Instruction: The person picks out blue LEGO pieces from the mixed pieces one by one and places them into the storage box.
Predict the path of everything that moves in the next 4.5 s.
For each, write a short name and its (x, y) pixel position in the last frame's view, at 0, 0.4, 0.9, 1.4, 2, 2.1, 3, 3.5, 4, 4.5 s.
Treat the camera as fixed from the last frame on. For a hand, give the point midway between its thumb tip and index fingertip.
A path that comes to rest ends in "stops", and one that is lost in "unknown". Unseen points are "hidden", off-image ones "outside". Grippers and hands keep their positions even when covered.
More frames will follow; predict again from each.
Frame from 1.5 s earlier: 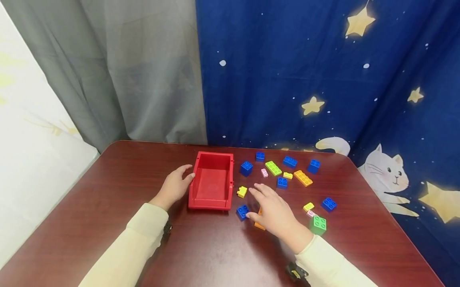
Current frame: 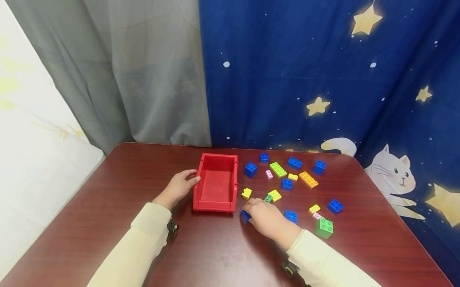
flat blue square LEGO brick: (245, 216) (246, 216) (241, 211) (226, 198) (209, 191) (208, 191) (205, 193) (202, 194) stops
right hand: (242, 216) (242, 217) (234, 213) (220, 200) (202, 193) (202, 192) (198, 195) (197, 197) stops

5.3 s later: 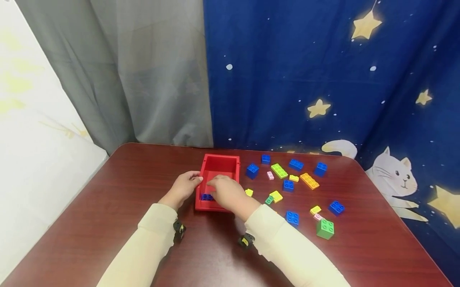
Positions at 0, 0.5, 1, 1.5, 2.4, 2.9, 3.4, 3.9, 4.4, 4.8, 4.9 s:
tall blue square LEGO brick: (293, 218) (293, 218) (293, 218) (293, 218) (293, 218) (291, 221) (290, 221) (290, 222) (287, 213) (276, 199) (272, 197)
right hand: (204, 190) (217, 189) (240, 190) (261, 195) (281, 212) (285, 219) (286, 221) (285, 221) (280, 213) (269, 199) (266, 198)

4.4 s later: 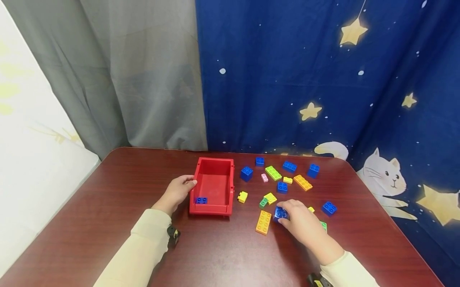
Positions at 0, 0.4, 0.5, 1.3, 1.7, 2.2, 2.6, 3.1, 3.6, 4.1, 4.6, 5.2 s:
tall blue square LEGO brick: (281, 214) (270, 200) (266, 198) (237, 187) (223, 188) (213, 189) (210, 189) (207, 189) (202, 190) (200, 191) stops
right hand: (274, 214) (263, 201) (261, 199) (230, 189) (216, 189) (206, 189) (203, 188) (200, 189) (196, 190) (195, 191) stops

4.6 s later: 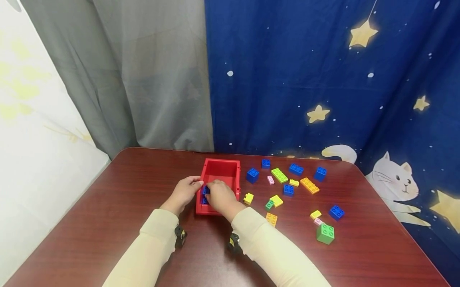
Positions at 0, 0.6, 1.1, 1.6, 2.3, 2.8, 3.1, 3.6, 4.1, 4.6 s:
right hand: (201, 193) (200, 194) (200, 193) (200, 184) (208, 175) (224, 171) (235, 169) (247, 167) (249, 170) (249, 171)

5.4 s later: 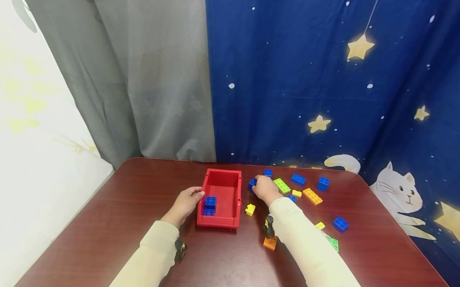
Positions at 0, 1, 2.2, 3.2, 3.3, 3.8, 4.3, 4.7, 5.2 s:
tall blue square LEGO brick: (252, 185) (252, 185) (253, 174) (235, 173) (233, 174) (225, 178) (221, 182) (217, 185) (213, 188)
right hand: (250, 183) (249, 185) (248, 173) (230, 173) (228, 174) (220, 178) (217, 182) (213, 186) (210, 189)

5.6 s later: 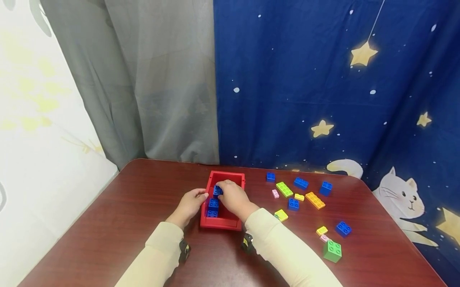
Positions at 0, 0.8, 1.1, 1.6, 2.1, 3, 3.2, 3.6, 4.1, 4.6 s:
right hand: (212, 192) (209, 193) (209, 193) (209, 194) (207, 195) (208, 194) (208, 192) (211, 186) (216, 186) (222, 186)

